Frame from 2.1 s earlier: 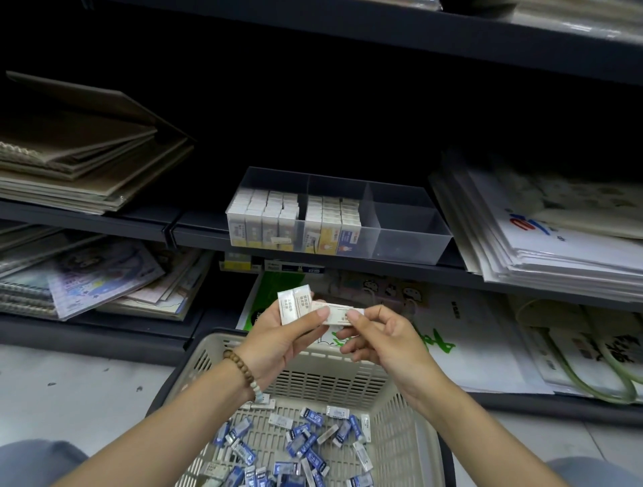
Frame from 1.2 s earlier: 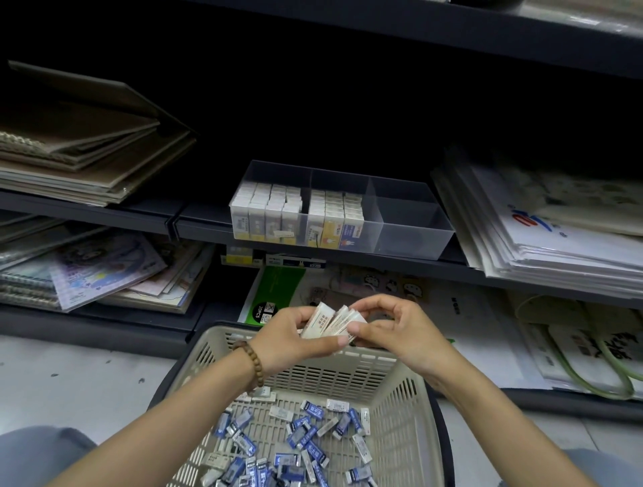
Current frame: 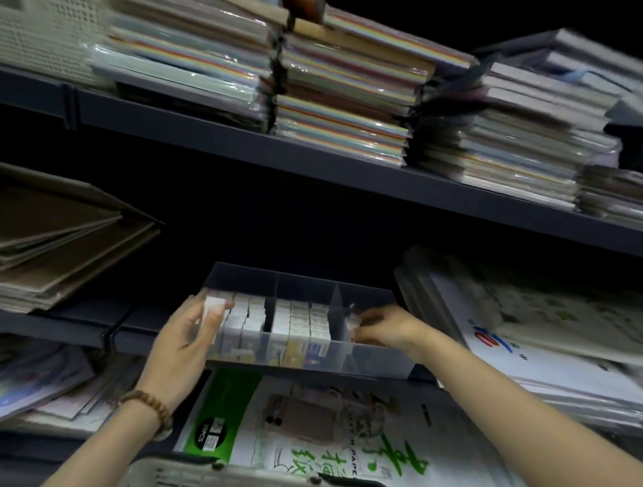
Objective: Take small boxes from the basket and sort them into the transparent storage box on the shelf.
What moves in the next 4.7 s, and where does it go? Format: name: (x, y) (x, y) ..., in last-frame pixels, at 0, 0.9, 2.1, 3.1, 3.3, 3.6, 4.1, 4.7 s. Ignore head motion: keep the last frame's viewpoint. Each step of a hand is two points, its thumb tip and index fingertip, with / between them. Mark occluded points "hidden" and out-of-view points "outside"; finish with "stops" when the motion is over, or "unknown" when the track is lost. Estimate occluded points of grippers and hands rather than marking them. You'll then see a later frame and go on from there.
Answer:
transparent storage box: (306, 321) (272, 321) stops
bunch of small white boxes: (352, 325) (315, 334) hidden (320, 335) stops
small white box: (213, 311) (146, 315) (278, 350) (322, 321) stops
left hand: (221, 310)/(235, 298) (153, 300)/(176, 306) (276, 335)/(293, 351) (264, 345)/(270, 312) (267, 347)/(270, 312) (258, 381)/(265, 341) outside outside
right hand: (347, 332)/(355, 318) (314, 329)/(315, 336) (292, 329)/(283, 326) (321, 322)/(327, 339) (320, 324)/(325, 332) (349, 328)/(343, 320) outside outside

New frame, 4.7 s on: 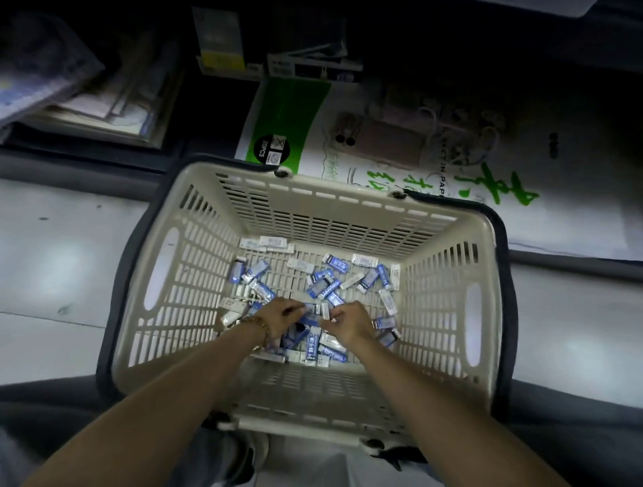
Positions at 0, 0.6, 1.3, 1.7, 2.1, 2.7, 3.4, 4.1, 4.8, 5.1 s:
bunch of small white boxes: hidden hidden (285, 280) (294, 279) (259, 273) (263, 261) (350, 170) (382, 113) (406, 140) (414, 122)
left hand: (304, 308)/(304, 309) (303, 303)/(303, 306) (292, 283)/(278, 283) (293, 266)/(297, 277) (263, 269)/(259, 273) (266, 243)/(276, 253) (376, 208)/(375, 160) (412, 145)/(377, 106) (365, 105)/(380, 108) (429, 154)/(408, 118)
right hand: (318, 320)/(327, 319) (315, 315)/(322, 315) (352, 283)/(355, 279) (306, 277)/(302, 268) (300, 273)/(305, 256) (302, 247)/(296, 243) (383, 162)/(389, 138) (416, 110)/(405, 74) (441, 113)/(421, 75) (435, 113)/(424, 73)

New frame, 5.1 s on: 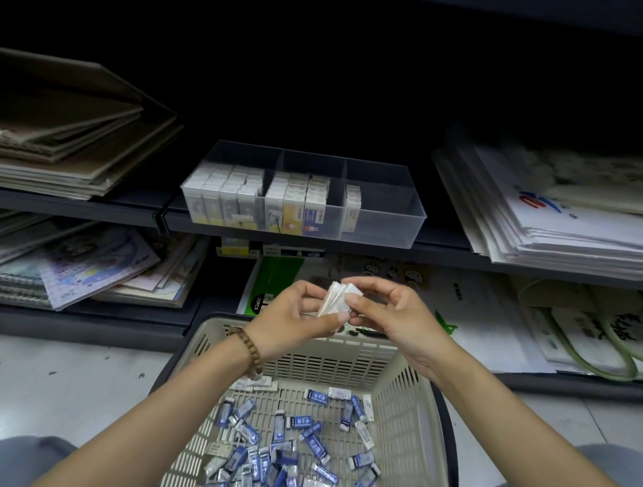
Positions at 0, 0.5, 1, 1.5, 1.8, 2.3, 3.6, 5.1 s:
bunch of small white boxes: (339, 300) (354, 230) (382, 177) (349, 179) (328, 201) (342, 199) (354, 199) (353, 195)
small white box: hidden hidden hidden hidden hidden (318, 176) (284, 182) (371, 194)
left hand: (346, 313)/(338, 297) (351, 241)/(338, 208) (311, 206)/(309, 180) (322, 193)/(322, 175) (337, 206)/(326, 199) (324, 192)/(328, 200) (292, 190)/(289, 207) (316, 209)/(305, 180)
right hand: (345, 298)/(340, 282) (364, 227)/(351, 222) (386, 163)/(382, 156) (353, 163)/(335, 165) (331, 192)/(320, 189) (337, 191)/(330, 181) (346, 202)/(359, 203) (378, 187)/(383, 185)

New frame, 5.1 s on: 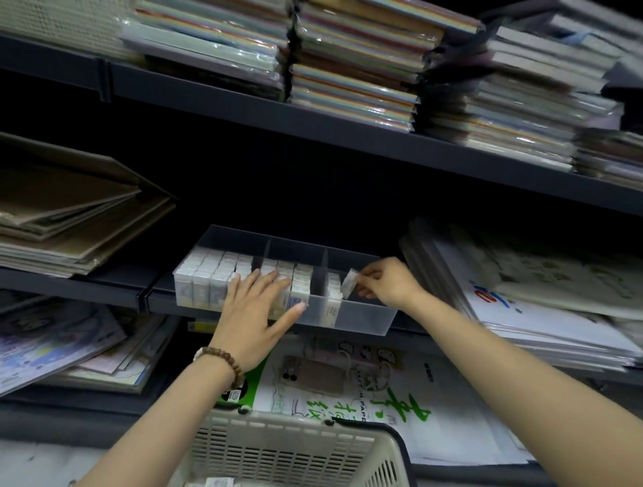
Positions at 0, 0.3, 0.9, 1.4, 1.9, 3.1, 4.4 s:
left hand: (304, 302)/(292, 271) (300, 302)/(293, 273) (281, 370)/(279, 326) outside outside outside outside
right hand: (356, 277)/(360, 274) (342, 280)/(348, 278) (351, 311)/(345, 308) outside outside outside outside

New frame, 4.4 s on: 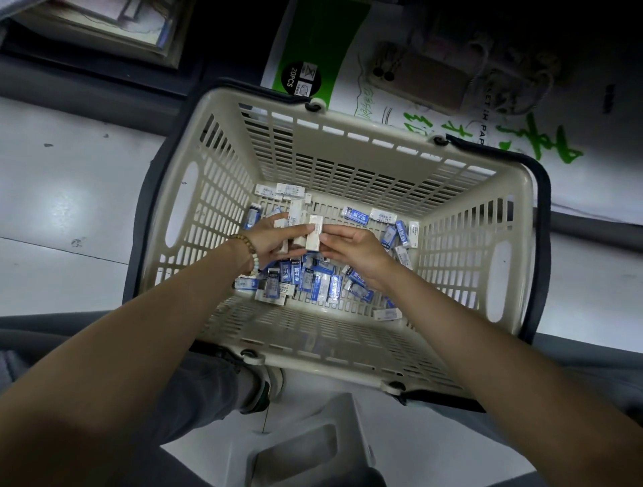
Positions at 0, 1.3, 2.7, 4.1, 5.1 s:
small stack of white boxes: hidden (405, 185) (536, 61) outside outside
handful of small white boxes: (299, 223) (346, 159) outside outside outside
left hand: (316, 227)/(302, 214) (365, 165)/(328, 170) outside/(515, 12) outside outside
right hand: (319, 239)/(317, 229) (415, 187)/(414, 172) outside/(541, 6) outside outside

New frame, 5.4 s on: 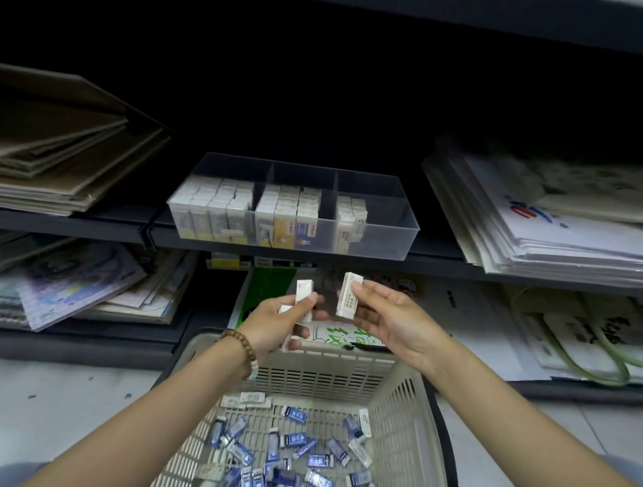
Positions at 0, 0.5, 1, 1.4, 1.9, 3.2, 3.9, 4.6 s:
handful of small white boxes: (300, 306) (324, 310) (321, 295) (341, 286) (315, 321) (374, 205) (371, 202) (364, 217)
left hand: (319, 292)/(327, 299) (335, 309)/(342, 308) (325, 294)/(324, 288) (306, 310)/(316, 316) (311, 302)/(324, 305) (311, 243)/(300, 200) stops
right hand: (349, 285)/(339, 283) (336, 302)/(332, 298) (323, 309)/(311, 309) (350, 284)/(345, 282) (327, 314)/(322, 307) (378, 194)/(373, 199) (379, 194)/(373, 190) (361, 203)/(359, 203)

